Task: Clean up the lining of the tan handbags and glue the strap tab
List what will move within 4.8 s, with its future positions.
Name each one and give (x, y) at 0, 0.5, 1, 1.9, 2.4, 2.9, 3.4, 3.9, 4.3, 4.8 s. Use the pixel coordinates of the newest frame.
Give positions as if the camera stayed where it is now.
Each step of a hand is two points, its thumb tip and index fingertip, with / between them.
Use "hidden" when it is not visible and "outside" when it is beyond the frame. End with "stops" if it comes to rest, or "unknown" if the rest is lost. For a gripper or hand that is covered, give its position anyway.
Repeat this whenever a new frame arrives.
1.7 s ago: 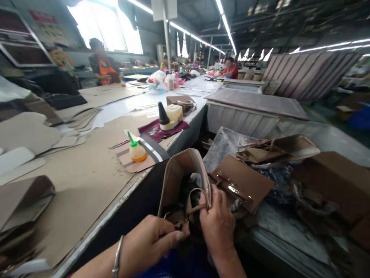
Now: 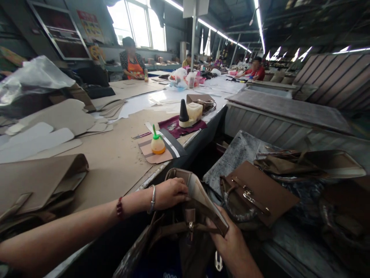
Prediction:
tan handbag with olive lining and plastic-wrapped handles: (186, 222) (186, 216) (190, 207) (198, 199) (198, 200) (198, 201) (199, 203) (200, 203) (198, 201) (193, 204)
left hand: (188, 201)/(185, 205) (197, 196)/(194, 198) (202, 188)/(200, 191) (204, 188)/(201, 189) (204, 189)/(201, 189) (201, 184)/(200, 185) (201, 183)/(200, 183) (202, 182)/(199, 183) (201, 181)/(199, 183) (191, 182)/(190, 183)
right hand: (208, 220)/(206, 204) (212, 230)/(204, 210) (211, 200)/(208, 194) (213, 196)/(208, 199) (214, 196)/(209, 202) (214, 198)/(214, 206) (215, 201)/(216, 208) (215, 199)/(213, 203) (208, 191)/(213, 200) (203, 189)/(207, 196)

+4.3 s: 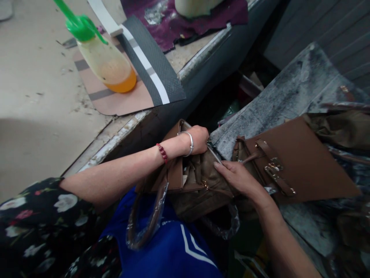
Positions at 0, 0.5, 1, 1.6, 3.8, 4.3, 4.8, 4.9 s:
tan handbag with olive lining and plastic-wrapped handles: (195, 174) (187, 182) (188, 183) (188, 185) hidden hidden (207, 179) (190, 218)
left hand: (205, 147)/(202, 146) (188, 150)/(187, 151) (191, 146)/(191, 145) (191, 146)/(190, 144) unknown
right hand: (214, 164)/(218, 174) (207, 163)/(211, 172) (204, 168)/(210, 178) (204, 167)/(211, 178) unknown

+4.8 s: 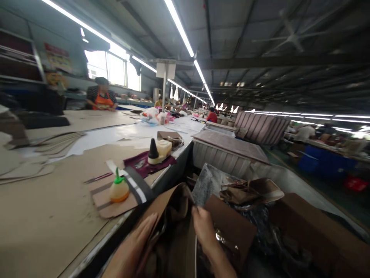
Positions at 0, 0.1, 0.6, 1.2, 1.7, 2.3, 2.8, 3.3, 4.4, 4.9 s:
tan handbag with olive lining and plastic-wrapped handles: (171, 236) (163, 241) outside outside (150, 273) (150, 267) (149, 266) (151, 269) (151, 262) (151, 264)
right hand: (193, 205)/(188, 214) (192, 207)/(188, 210) outside (174, 267)/(173, 269) (159, 247)/(163, 256) (161, 234)/(162, 245) (160, 233)/(161, 245) (161, 238)/(164, 247) (164, 229)/(162, 223) (164, 230)/(161, 232)

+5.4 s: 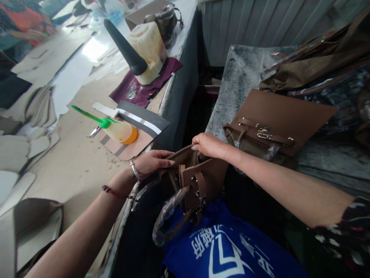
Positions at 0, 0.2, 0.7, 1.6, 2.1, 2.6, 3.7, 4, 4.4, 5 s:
tan handbag with olive lining and plastic-wrapped handles: (194, 178) (196, 176) (197, 180) (192, 178) (190, 177) (187, 174) (197, 178) (203, 184) (212, 187) (199, 179)
left hand: (179, 164)/(183, 157) (188, 158)/(191, 155) (192, 151)/(195, 153) (189, 158)/(193, 158) (188, 157)/(191, 155) (188, 155)/(193, 148) (198, 147)/(206, 146) (189, 147)/(198, 146) (162, 157)/(175, 152) (165, 158)/(176, 153)
right hand: (193, 148)/(193, 149) (196, 148)/(195, 149) (207, 150)/(208, 142) (205, 146)/(204, 145) (201, 144)/(202, 144) (200, 141)/(200, 143) (220, 148)/(221, 135) (227, 159)/(216, 153) (212, 155)/(201, 158) (190, 150)/(181, 146)

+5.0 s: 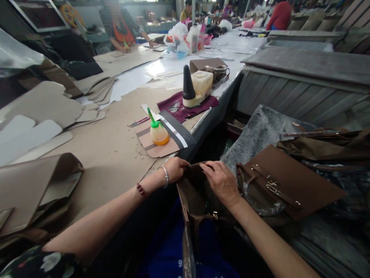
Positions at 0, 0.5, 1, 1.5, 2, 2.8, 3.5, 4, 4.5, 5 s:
tan handbag with olive lining and plastic-wrapped handles: (205, 201) (199, 197) (198, 198) (203, 191) (206, 189) (206, 186) (206, 195) (227, 179) (228, 202) (246, 202)
left hand: (184, 169)/(192, 169) (184, 167)/(191, 167) (187, 168)/(193, 169) (187, 167)/(193, 166) (188, 162)/(193, 161) (192, 159)/(196, 160) (197, 160)/(200, 160) (186, 169)/(194, 171) (196, 181)/(195, 188) (253, 211)/(258, 210)
right hand: (206, 172)/(201, 165) (200, 167)/(198, 166) (200, 166)/(200, 166) (204, 165)/(201, 160) (206, 164)/(205, 163) (202, 162)/(203, 163) (198, 162)/(201, 165) (262, 153)/(246, 164) (282, 187)/(267, 176) (254, 233)/(248, 204)

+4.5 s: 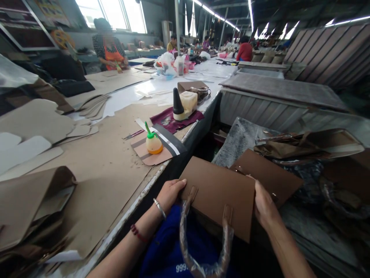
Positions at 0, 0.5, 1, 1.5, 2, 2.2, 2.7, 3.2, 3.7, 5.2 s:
tan handbag with olive lining and plastic-wrapped handles: (217, 197) (230, 193) (229, 194) (197, 212) (195, 200) (196, 196) (187, 185) (196, 188) (199, 191) (205, 192)
left hand: (189, 181)/(189, 188) (234, 197)/(239, 197) (190, 194)/(186, 180) (166, 203)/(168, 199) (205, 215)/(201, 192) (203, 197)/(198, 202) (198, 197)/(199, 203) (206, 182)/(203, 184) (210, 180)/(208, 182) (218, 180)/(214, 182)
right hand: (255, 179)/(245, 173) (239, 219)/(232, 195) (278, 216)/(270, 190) (241, 217)/(235, 208) (226, 209)/(216, 203) (225, 210)/(217, 204) (218, 195)/(215, 198) (218, 197)/(217, 201) (223, 193)/(216, 193) (227, 189)/(229, 196)

